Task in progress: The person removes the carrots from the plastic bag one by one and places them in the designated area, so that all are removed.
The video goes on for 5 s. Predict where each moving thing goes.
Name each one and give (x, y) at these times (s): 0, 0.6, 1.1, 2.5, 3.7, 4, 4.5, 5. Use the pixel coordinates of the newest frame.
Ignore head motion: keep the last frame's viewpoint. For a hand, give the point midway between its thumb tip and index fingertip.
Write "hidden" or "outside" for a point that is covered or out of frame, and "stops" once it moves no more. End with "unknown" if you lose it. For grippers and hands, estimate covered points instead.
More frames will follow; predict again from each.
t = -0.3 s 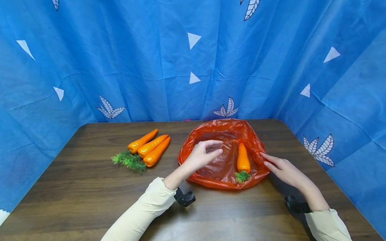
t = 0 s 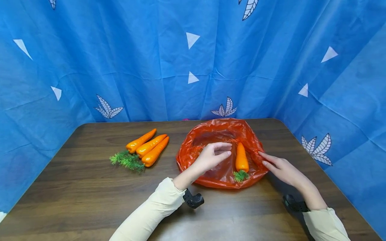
orange carrot with green leaves: (242, 159) (242, 159) (243, 158) (237, 159) (216, 156) (208, 151) (192, 142) (160, 137)
left hand: (232, 150) (245, 155) (249, 158) (239, 162) (214, 159) (206, 155) (187, 147) (154, 142)

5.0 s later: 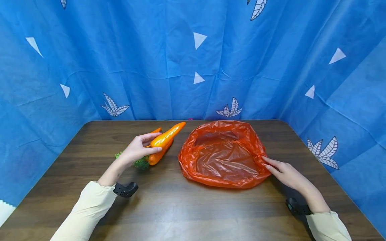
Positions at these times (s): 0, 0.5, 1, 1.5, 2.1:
orange carrot with green leaves: (166, 137) (141, 128) (135, 134) (135, 135) (137, 136)
left hand: (160, 141) (133, 132) (126, 136) stops

